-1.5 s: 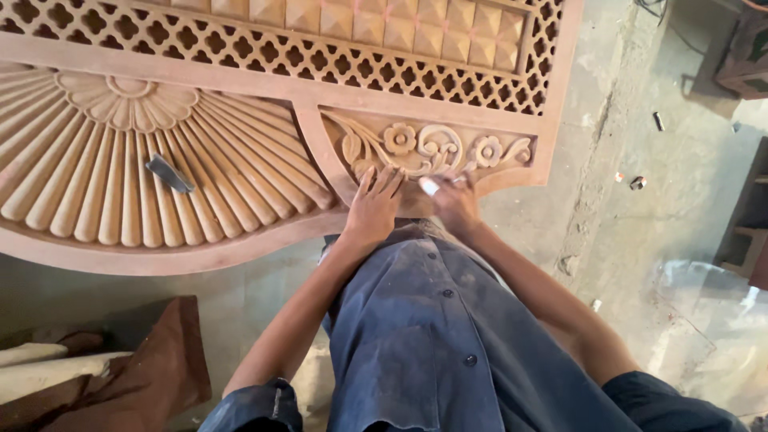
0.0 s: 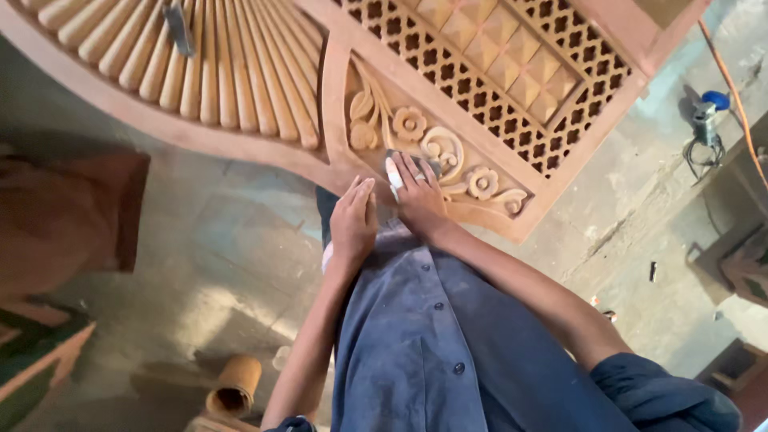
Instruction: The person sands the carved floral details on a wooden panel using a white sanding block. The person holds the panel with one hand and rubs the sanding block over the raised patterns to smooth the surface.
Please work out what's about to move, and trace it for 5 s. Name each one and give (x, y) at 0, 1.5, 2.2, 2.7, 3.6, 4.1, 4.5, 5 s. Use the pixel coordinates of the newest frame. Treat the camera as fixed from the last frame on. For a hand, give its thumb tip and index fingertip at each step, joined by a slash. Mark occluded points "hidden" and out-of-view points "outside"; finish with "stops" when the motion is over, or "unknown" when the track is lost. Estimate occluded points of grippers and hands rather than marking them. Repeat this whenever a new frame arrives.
small gray sandpaper piece: (412, 162) (417, 193) (406, 143) (410, 146) (404, 166) (407, 178) (413, 155) (401, 125)
left hand: (371, 197)/(370, 183) (397, 210)/(395, 185) (371, 145)/(377, 147) (351, 125)/(354, 141) (356, 130)/(353, 146) (354, 129)/(357, 138) (356, 131)/(359, 138) (352, 124)/(356, 131)
right hand: (391, 193)/(390, 161) (423, 201)/(417, 180) (396, 160)/(392, 133) (392, 166)/(392, 155) (400, 178)/(399, 176) (412, 185)/(406, 171) (392, 177)/(391, 169) (391, 143)/(386, 121)

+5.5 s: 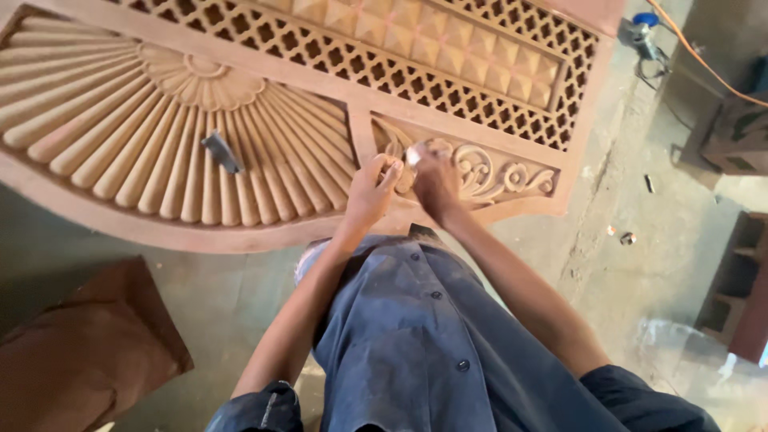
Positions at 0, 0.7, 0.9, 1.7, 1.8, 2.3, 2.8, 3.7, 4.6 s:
small gray sandpaper piece: (427, 150) (534, 184) (522, 179) (449, 175) (438, 173) (452, 184) stops
left hand: (399, 164)/(396, 168) (425, 218)/(436, 186) (438, 222)/(445, 192) (418, 203)/(412, 192) (422, 206)/(416, 193) (434, 211)/(428, 199) (435, 216)/(427, 203) (440, 214)/(430, 197) (441, 212)/(431, 198)
right hand: (422, 172)/(413, 154) (527, 204)/(518, 184) (513, 193)/(501, 173) (456, 196)/(436, 177) (446, 197)/(433, 186) (463, 204)/(439, 192) (461, 203)/(438, 190) (464, 205)/(441, 193) (469, 206)/(443, 193)

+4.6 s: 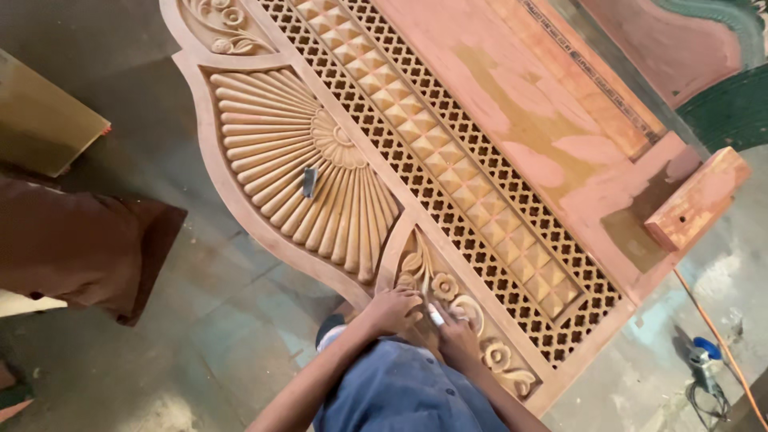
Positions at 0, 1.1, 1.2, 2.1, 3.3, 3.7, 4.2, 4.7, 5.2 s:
small gray sandpaper piece: (444, 311) (442, 314) (444, 311) (439, 308) (431, 292) (429, 295) (442, 301) (452, 299) (470, 286)
left hand: (422, 319)/(420, 305) (426, 320)/(426, 304) (425, 320)/(426, 304) (425, 318)/(429, 288) (422, 295)/(422, 279) (418, 283)/(422, 274) (413, 303)/(420, 288) (417, 282)/(419, 273) (416, 285)/(420, 277)
right hand: (448, 333)/(432, 308) (448, 336)/(434, 310) (448, 332)/(433, 308) (433, 324)/(427, 298) (428, 307)/(429, 299) (426, 309)/(427, 298) (435, 317)/(443, 287) (444, 309)/(446, 285) (463, 301)/(468, 283)

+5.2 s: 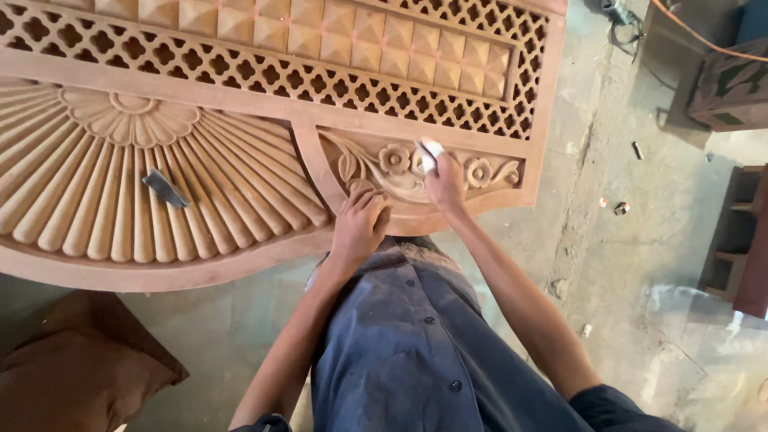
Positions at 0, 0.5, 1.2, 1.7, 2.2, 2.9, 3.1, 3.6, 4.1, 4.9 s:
small gray sandpaper piece: (428, 151) (418, 150) (431, 141) (419, 156) (429, 149) (405, 145) (375, 128) (428, 137) (458, 147) (453, 139)
right hand: (432, 170)/(425, 149) (419, 167)/(416, 160) (440, 158)/(434, 146) (418, 171)/(408, 148) (418, 168)/(418, 146) (389, 168)/(393, 153) (367, 145)/(362, 141) (418, 148)/(418, 142) (448, 160)/(450, 159) (435, 157)/(436, 153)

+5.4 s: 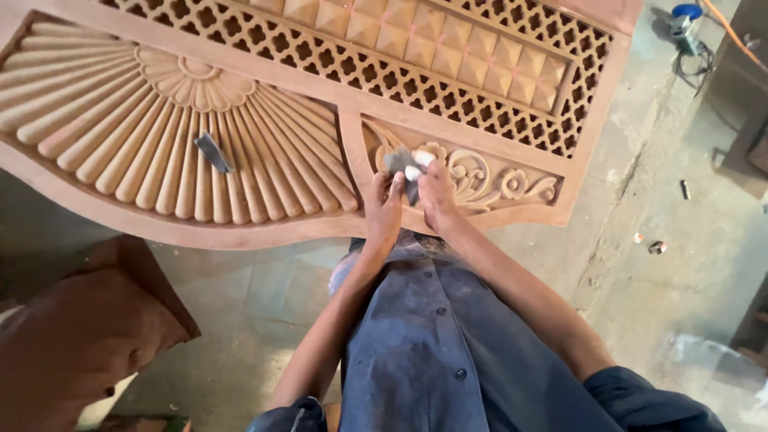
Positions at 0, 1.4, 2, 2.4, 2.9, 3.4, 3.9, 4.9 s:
small gray sandpaper piece: (402, 166) (372, 160) (349, 151) (346, 145) (320, 131) (340, 131) (329, 113) (352, 127)
left hand: (400, 175)/(401, 170) (417, 153)/(411, 143) (382, 171)/(392, 158) (377, 159)/(386, 146) (367, 153)/(372, 138) (363, 143)/(381, 135) (363, 136)/(381, 131) (375, 156)/(387, 144)
right hand: (408, 170)/(401, 159) (487, 188)/(482, 179) (453, 183)/(449, 172) (462, 179)/(458, 167) stops

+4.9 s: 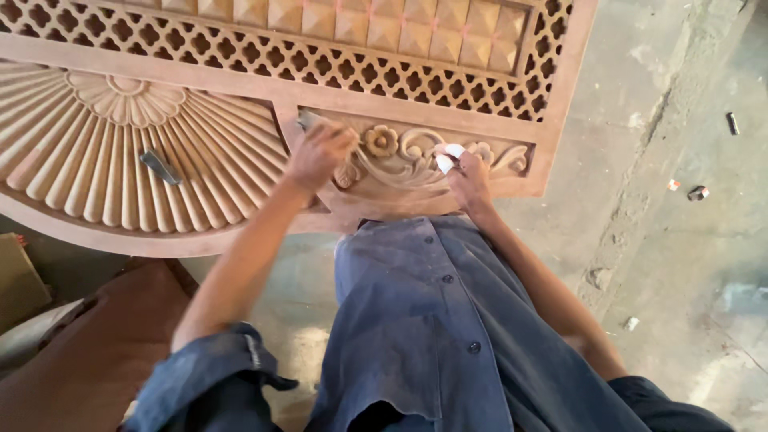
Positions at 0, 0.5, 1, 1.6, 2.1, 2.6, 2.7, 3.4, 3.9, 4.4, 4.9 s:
small gray sandpaper piece: (312, 122) (280, 118) (315, 140) (311, 129) (326, 130) (315, 120) (348, 135) (342, 117) (310, 113) (307, 111) (354, 130)
left hand: (340, 150)/(351, 135) (323, 135)/(327, 113) (347, 146)/(352, 129) (345, 144)/(338, 112) (350, 145)/(347, 113) (350, 135)/(340, 107) (372, 150)/(367, 126) (356, 133)/(353, 111) (340, 125)/(334, 99) (326, 119)/(327, 109) (373, 138)/(372, 120)
right hand: (439, 162)/(436, 151) (436, 163)/(434, 151) (438, 161)/(436, 151) (444, 169)/(442, 157) (442, 168)/(439, 159) (439, 169)/(437, 159) (439, 167)/(437, 158) (444, 168)/(443, 158) (450, 169)/(447, 157) (457, 165)/(454, 153) (453, 159)/(450, 150)

